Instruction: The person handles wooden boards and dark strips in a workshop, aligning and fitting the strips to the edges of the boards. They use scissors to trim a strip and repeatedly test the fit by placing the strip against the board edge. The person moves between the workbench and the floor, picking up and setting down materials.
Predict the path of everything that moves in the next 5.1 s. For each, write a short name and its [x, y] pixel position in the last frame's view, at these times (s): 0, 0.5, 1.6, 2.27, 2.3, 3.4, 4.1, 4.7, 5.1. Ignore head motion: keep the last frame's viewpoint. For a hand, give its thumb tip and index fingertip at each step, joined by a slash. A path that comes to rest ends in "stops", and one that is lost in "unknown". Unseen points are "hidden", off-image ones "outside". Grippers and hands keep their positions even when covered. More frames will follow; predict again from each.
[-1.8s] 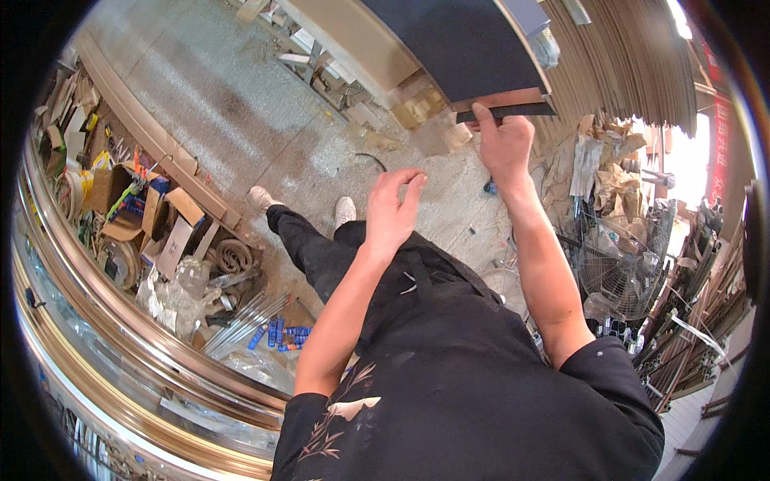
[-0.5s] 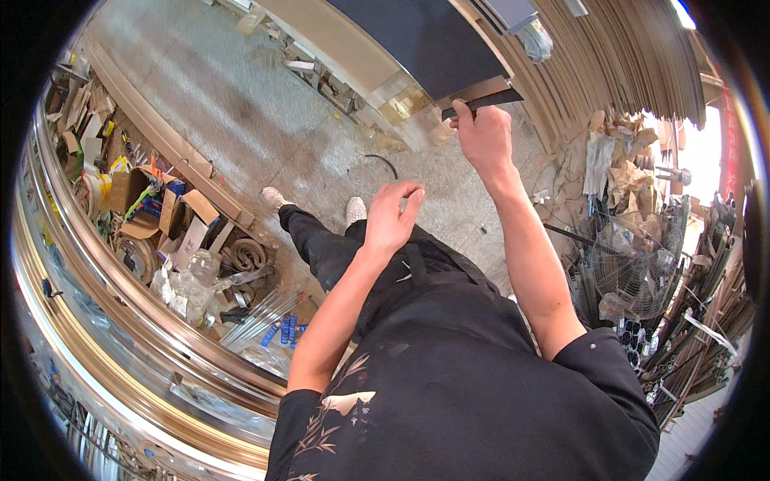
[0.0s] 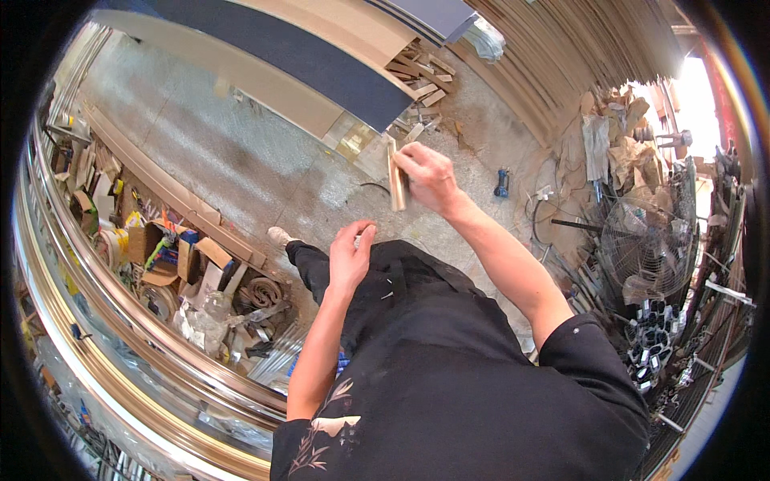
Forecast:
short black and bronze trim strip: [396, 174] [389, 198] [420, 135] [416, 115] [416, 115] [429, 111] [431, 116] [443, 162] [278, 153]
left hand: [369, 229]/[369, 225] [344, 235]/[346, 233] [366, 256]/[364, 254] [341, 253]/[342, 252] [339, 253]/[339, 252] [330, 253]/[332, 253] [332, 243]/[332, 242] [311, 249]/[311, 248] [245, 216]/[249, 216]
right hand: [403, 169]/[399, 158] [395, 190]/[393, 178] [408, 138]/[405, 143] [398, 132]/[405, 130] [397, 131]/[406, 129] [400, 123]/[408, 124] [404, 124]/[418, 129] [413, 164]/[425, 168] [260, 166]/[265, 163]

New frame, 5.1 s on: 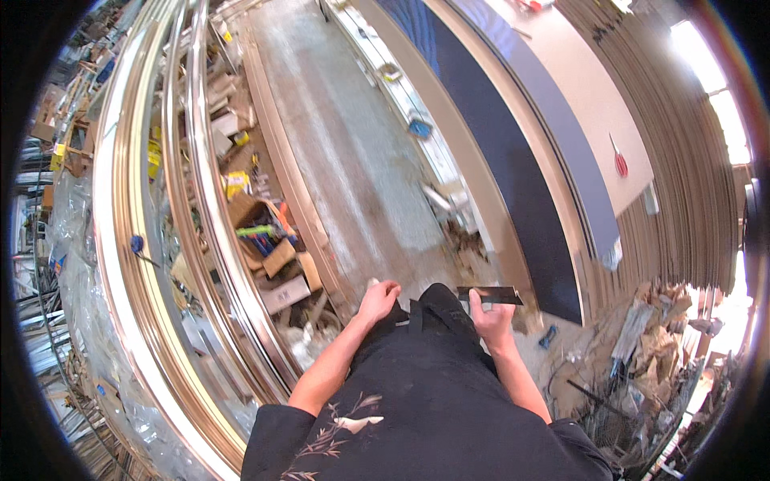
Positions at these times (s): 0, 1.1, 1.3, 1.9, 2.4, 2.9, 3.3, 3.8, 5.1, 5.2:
short black and bronze trim strip: [491, 295] [273, 18] outside outside outside outside outside outside outside outside
left hand: [398, 289]/[396, 287] [275, 160]/[277, 171] [252, 112]/[254, 120] [263, 9]/[264, 14] outside outside outside outside outside outside
right hand: [473, 293]/[476, 292] [264, 23]/[268, 22] outside outside outside outside outside outside outside outside

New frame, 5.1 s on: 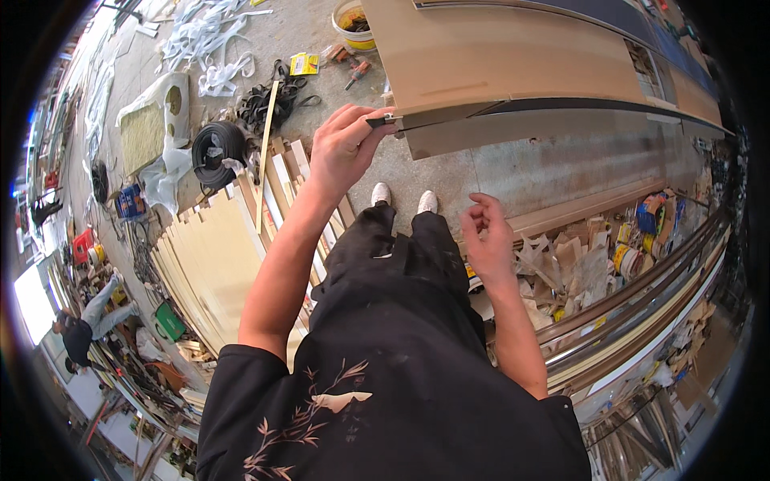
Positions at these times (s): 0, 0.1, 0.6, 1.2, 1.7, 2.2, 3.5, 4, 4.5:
short black and bronze trim strip: [384, 120] [381, 119] [368, 112] [361, 111] [354, 109] [347, 87] [349, 99] stops
left hand: [389, 127]/[389, 114] [390, 125]/[388, 114] [385, 125]/[381, 119] [382, 122]/[377, 115] [379, 117]/[380, 112] [383, 106]/[385, 102] [382, 113]/[384, 117] stops
right hand: [464, 213]/[472, 196] [453, 213]/[462, 195] [442, 202]/[453, 185] [412, 187]/[423, 173] [366, 145]/[369, 146] [373, 118]/[383, 114] [365, 124]/[384, 116] stops

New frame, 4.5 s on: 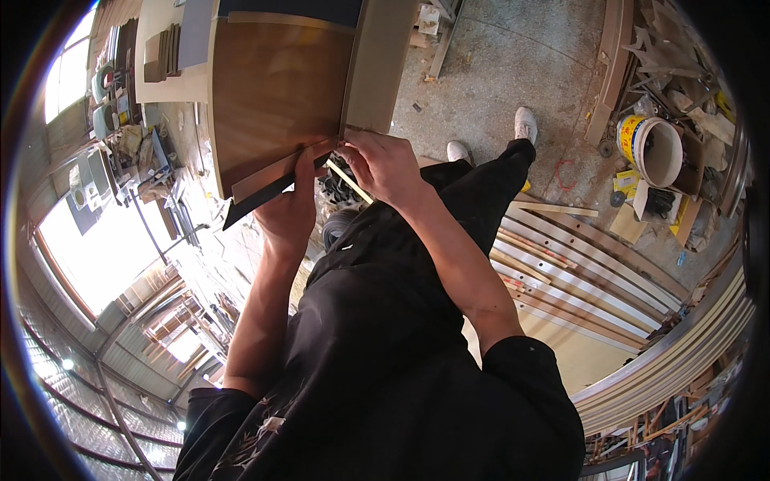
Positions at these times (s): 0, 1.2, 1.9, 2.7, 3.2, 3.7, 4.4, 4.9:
short black and bronze trim strip: [277, 179] [335, 164] [316, 149] [240, 44] stops
long wooden board with dark navy face: [289, 66] [289, 66] hidden outside outside outside stops
left hand: [306, 150]/[319, 143] [353, 145]/[345, 132] [394, 191]/[359, 148] [327, 129]/[315, 118] [379, 129]/[360, 127] [376, 129]/[359, 129] [380, 136]/[364, 130] [379, 136]/[363, 131]
right hand: [340, 151]/[341, 133] [393, 142]/[394, 129] unknown

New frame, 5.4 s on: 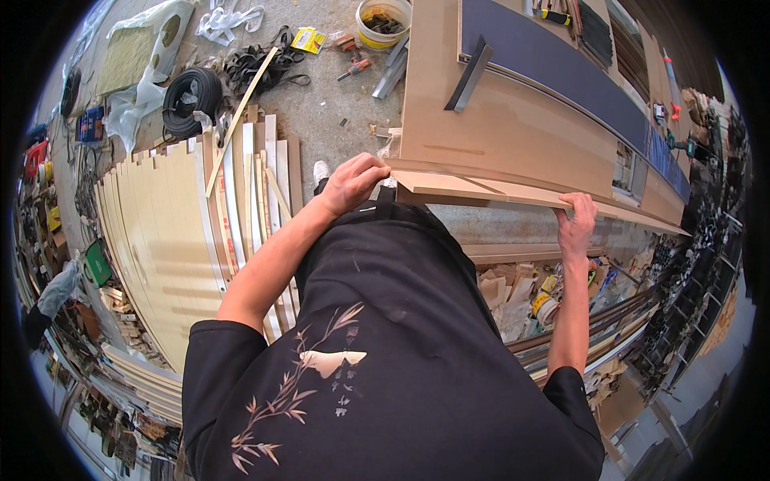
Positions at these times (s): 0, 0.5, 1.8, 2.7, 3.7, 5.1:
short black and bronze trim strip: [469, 75] [469, 75] [373, 163] [381, 147] [380, 134] [576, 200]
long wooden board with dark navy face: [544, 197] [560, 202] [528, 230] [489, 220] [476, 217] [633, 214]
left hand: [379, 177]/[387, 171] [373, 161]/[375, 153] [364, 158]/[370, 151] [383, 152]/[384, 143] [386, 151]/[383, 138] [553, 202]/[560, 195]
right hand: [553, 203]/[564, 198] [549, 204]/[561, 199] [551, 189]/[569, 189] [555, 178]/[576, 176] [556, 178]/[578, 175] [596, 188]/[608, 186]

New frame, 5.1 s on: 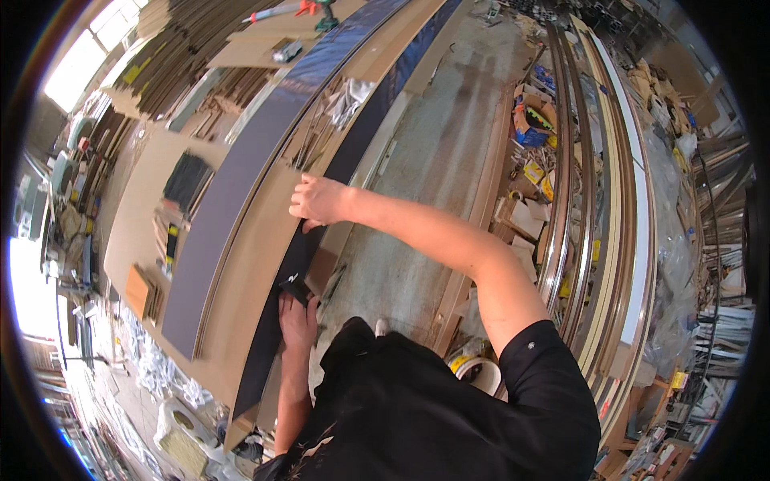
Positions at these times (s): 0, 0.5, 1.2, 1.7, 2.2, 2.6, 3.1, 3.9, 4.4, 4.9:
short black and bronze trim strip: [297, 289] [387, 149] [451, 48] [477, 17] outside outside outside outside stops
long wooden board with dark navy face: [337, 168] [405, 65] [450, 7] outside outside outside outside outside stops
left hand: [313, 299]/[307, 290] [386, 156]/[386, 148] [448, 48]/[444, 47] [476, 18]/[475, 17] outside outside outside outside outside outside
right hand: [307, 232]/[306, 210] [377, 110]/[375, 96] [440, 20]/[435, 17] outside outside outside outside outside stops

